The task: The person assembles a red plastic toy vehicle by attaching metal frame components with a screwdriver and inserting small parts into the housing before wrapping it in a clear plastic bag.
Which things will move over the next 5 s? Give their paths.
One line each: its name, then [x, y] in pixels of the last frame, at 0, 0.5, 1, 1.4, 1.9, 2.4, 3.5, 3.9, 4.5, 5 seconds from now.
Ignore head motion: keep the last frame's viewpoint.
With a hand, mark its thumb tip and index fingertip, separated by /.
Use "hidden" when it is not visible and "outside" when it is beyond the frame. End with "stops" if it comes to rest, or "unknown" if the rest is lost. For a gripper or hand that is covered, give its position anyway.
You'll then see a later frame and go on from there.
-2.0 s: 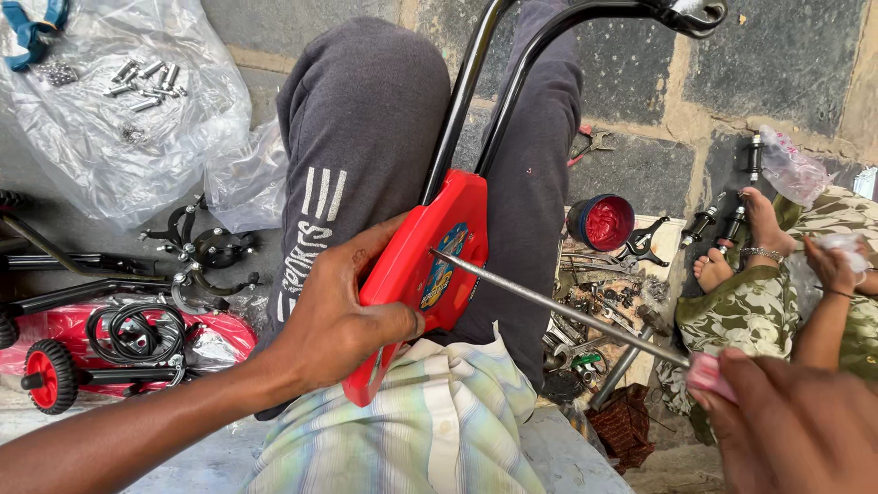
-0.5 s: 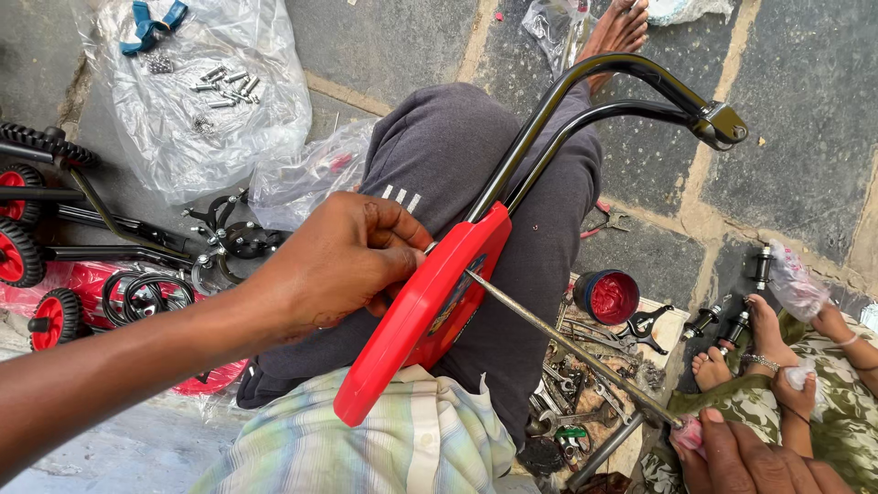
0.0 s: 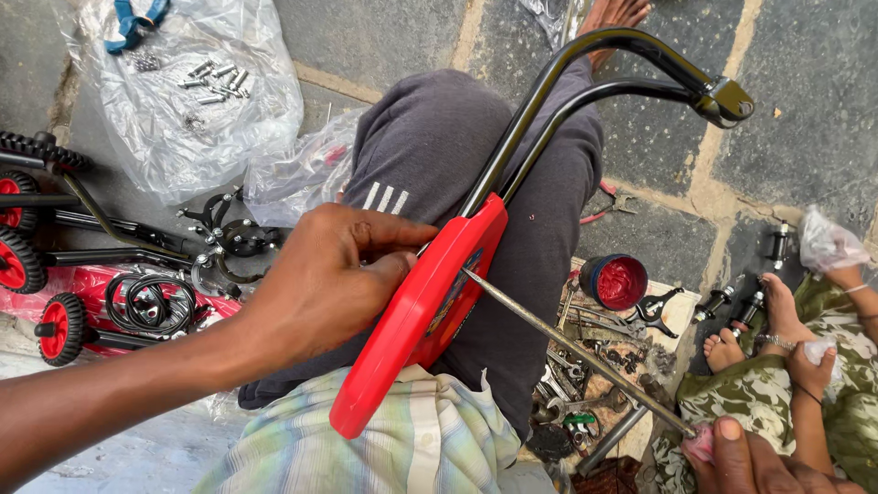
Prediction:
red plastic backrest with black metal frame: [436, 291] [440, 289] [446, 281] [607, 299] [607, 299] [607, 299] [530, 114] [596, 41] [613, 74] [629, 74]
long screwdriver with pink handle: [624, 384] [627, 391] [616, 376] [615, 364] outside outside [480, 262] stops
clear plastic bag: [299, 172] [299, 172] [299, 172] [299, 172] [299, 172] [299, 172] [299, 172] [299, 172] [299, 172] [414, 159]
small metal wrench: [421, 251] [391, 249] [358, 247] [328, 244] [536, 342] hidden [523, 204] stops
left hand: [404, 259]/[431, 239] [402, 267]/[435, 238] [403, 258]/[437, 231] [370, 254]/[394, 212] [638, 383]/[681, 369] [702, 458]/[751, 433] [472, 147]/[558, 40] outside [445, 214]/[448, 194] [426, 67]/[404, 71]
right hand: [692, 459]/[714, 420] [681, 464]/[693, 425] [682, 447]/[709, 412] [680, 445]/[680, 408] [725, 390]/[693, 373] [682, 420]/[708, 376] [673, 180]/[718, 140] [578, 177]/[573, 187] [579, 192]/[571, 197] [584, 190]/[576, 190]

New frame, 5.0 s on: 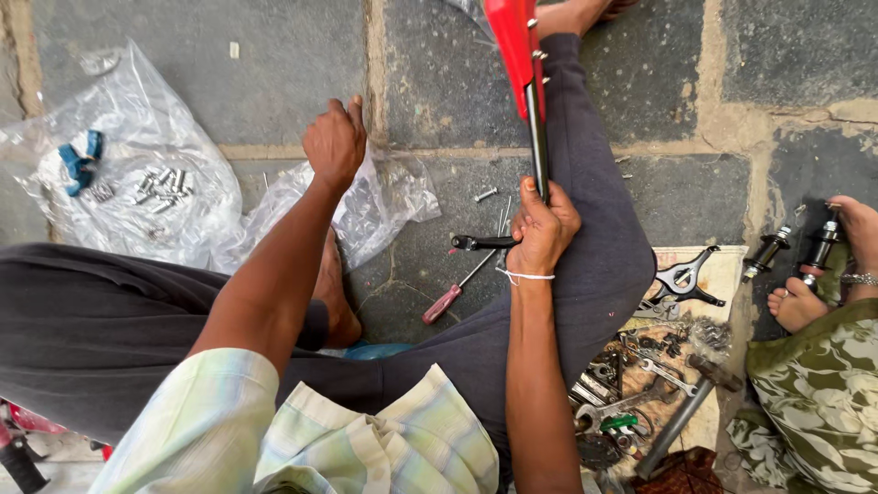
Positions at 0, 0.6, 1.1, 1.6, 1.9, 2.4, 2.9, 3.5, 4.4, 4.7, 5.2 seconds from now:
red plastic backrest with black metal frame: [517, 41] [461, 16] outside [409, 99] [392, 133] [356, 156] [523, 139] [556, 167] [757, 182] [763, 164] [698, 116]
clear plastic bag: [359, 206] [314, 230] [139, 56] [62, 196] [129, 175] [116, 148] [388, 156] [539, 23] [486, 84] [419, 22] outside
left hand: [357, 107]/[342, 118] [289, 139]/[292, 136] outside outside outside [117, 81]/[106, 67] [325, 235]/[281, 183] outside outside outside [300, 47]/outside
right hand: [530, 178]/[525, 180] [509, 179]/[507, 181] [680, 261]/[612, 247] [600, 299]/[565, 280] [579, 297]/[546, 287] [587, 318]/[581, 297] [594, 344]/[604, 327] [632, 365]/[625, 351] [752, 421]/[724, 402] [763, 397]/[738, 383] [732, 360]/[707, 349]

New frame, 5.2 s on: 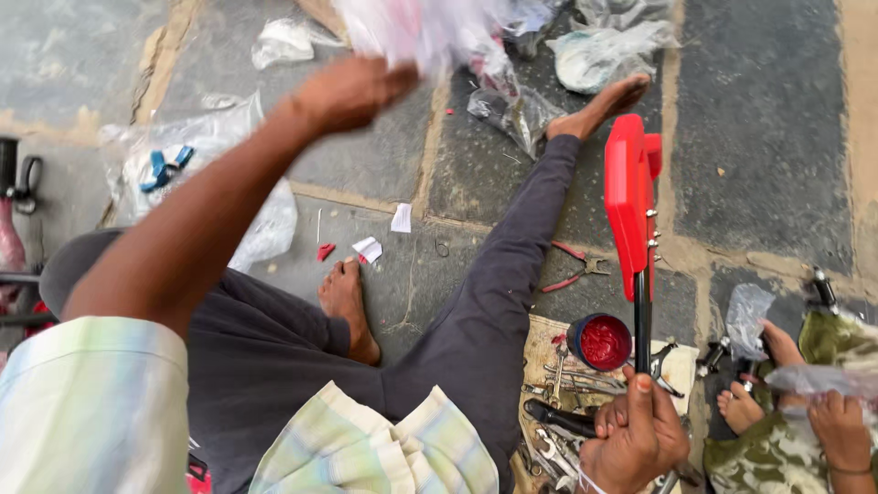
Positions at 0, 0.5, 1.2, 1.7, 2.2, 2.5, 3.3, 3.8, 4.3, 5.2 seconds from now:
red plastic backrest with black metal frame: [631, 206] [567, 207] [475, 232] [454, 274] [430, 243] [424, 243] [374, 288] [365, 299] [355, 296] [354, 284]
clear plastic bag: [418, 27] [399, 155] [399, 155] [399, 155] [356, 182] [342, 190] [278, 250] [275, 259] [292, 267] [306, 228]
left hand: [370, 103]/[413, 80] [402, 208]/[401, 177] [369, 218]/[384, 167] [364, 228]/[372, 177] [344, 244]/[345, 241] [349, 261]/[344, 249] [337, 278]/[335, 265] [349, 231]/[347, 194] [345, 203]/[344, 180] [376, 211]/[383, 186]
right hand: [646, 384]/[630, 379] [654, 381]/[634, 374] [566, 356]/[576, 347] [611, 362]/[617, 346] [527, 324]/[539, 312] [506, 325]/[517, 311] [439, 391]/[454, 384] [430, 415]/[439, 390] [426, 425]/[434, 394] [432, 349]/[456, 322]

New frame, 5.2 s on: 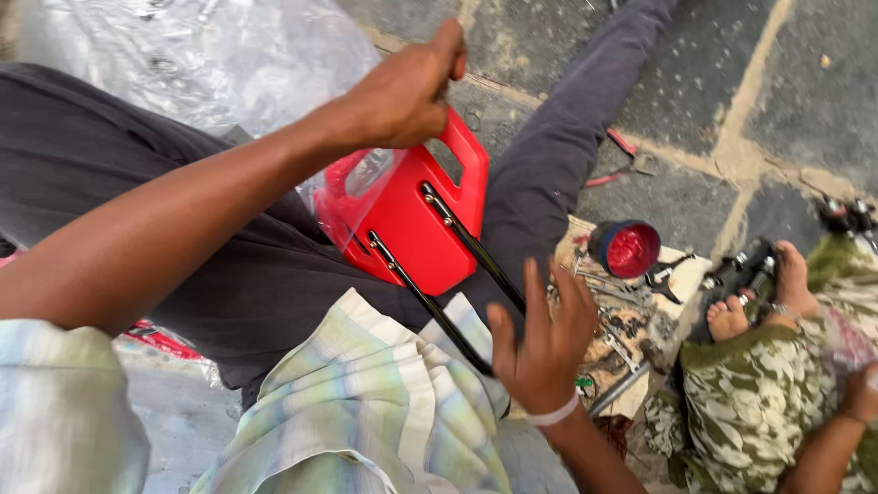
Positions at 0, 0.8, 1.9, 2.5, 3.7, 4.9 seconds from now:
red plastic backrest with black metal frame: [407, 213] [411, 176] [542, 143] [505, 170] [493, 188] [571, 187]
clear plastic bag: [309, 89] [398, 99] outside [469, 30] [471, 67] [567, 70]
left hand: [432, 103]/[449, 68] [489, 209]/[510, 176] [417, 142]/[428, 121] [415, 162]/[412, 140] [450, 216]/[466, 187] [434, 156]/[433, 141]
right hand: [502, 311]/[536, 285] [484, 284]/[489, 254] [604, 269]/[588, 261] [571, 280]/[555, 265] [542, 296]/[536, 278] [602, 323]/[581, 313]

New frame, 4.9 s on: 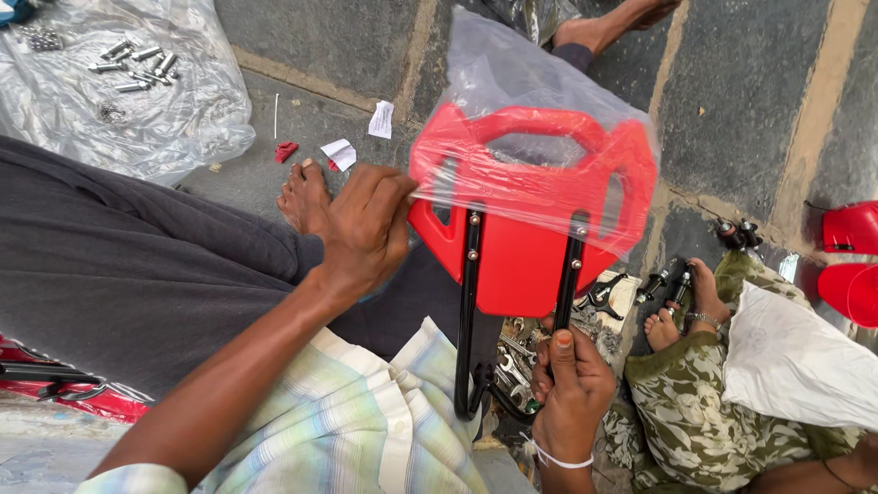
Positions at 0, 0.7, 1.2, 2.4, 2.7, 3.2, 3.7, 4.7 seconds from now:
red plastic backrest with black metal frame: [528, 213] [499, 173] [484, 169] [482, 166] [537, 95] outside outside outside
clear plastic bag: [535, 123] [484, 98] [479, 92] [460, 59] [566, 9] outside outside outside
left hand: [403, 191]/[403, 179] [491, 269]/[477, 210] [499, 241]/[490, 224] [532, 233]/[548, 196] [476, 223]/[445, 155] [531, 219]/[581, 192] [489, 96]/[424, 4] outside/[573, 27]
right hand: [565, 330]/[545, 323] [535, 309]/[511, 302] [517, 308]/[501, 299] [517, 348]/[526, 348] [564, 323]/[543, 310] [637, 259]/[612, 243] [627, 272]/[625, 262] [673, 241]/[643, 236]

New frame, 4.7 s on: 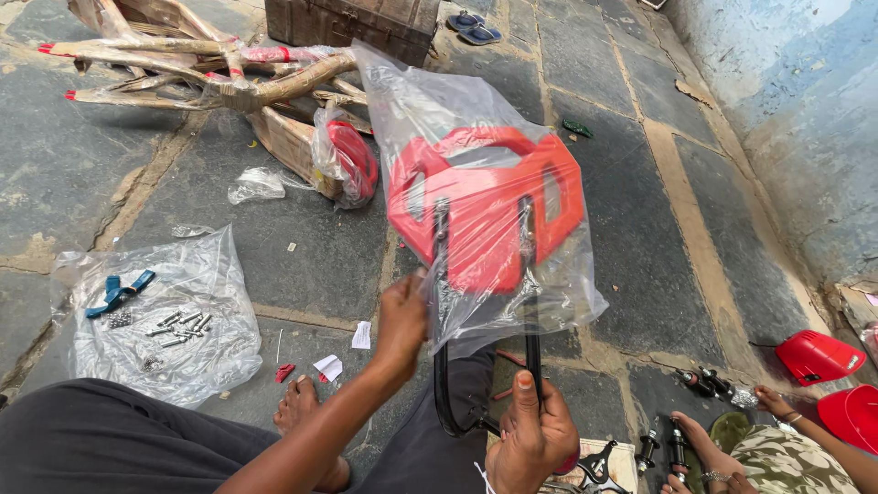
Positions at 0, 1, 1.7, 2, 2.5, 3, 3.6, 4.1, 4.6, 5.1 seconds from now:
red plastic backrest with black metal frame: [483, 213] [438, 233] [479, 204] [490, 215] [467, 226] [439, 268] [412, 271] [468, 237] [477, 244] [469, 276]
clear plastic bag: [473, 199] [436, 239] [495, 254] [476, 250] [470, 269] [438, 290] [428, 312] [463, 266] [480, 272] [457, 299]
left hand: [422, 270]/[440, 283] [563, 383]/[561, 354] [361, 296]/[378, 285] [422, 255]/[409, 290] [425, 324]/[424, 353] [361, 263]/[375, 252] [335, 256]/[350, 251] [384, 264]/[358, 242] [379, 262]/[391, 278] [400, 216]/[392, 219]
right hand: [530, 374]/[522, 381] [498, 393]/[504, 383] [544, 388]/[533, 375] [544, 385]/[537, 378] [536, 391]/[527, 382] [458, 412]/[443, 428] [477, 394]/[450, 379] [442, 358]/[425, 348] [462, 368]/[443, 397] [443, 390]/[422, 390]

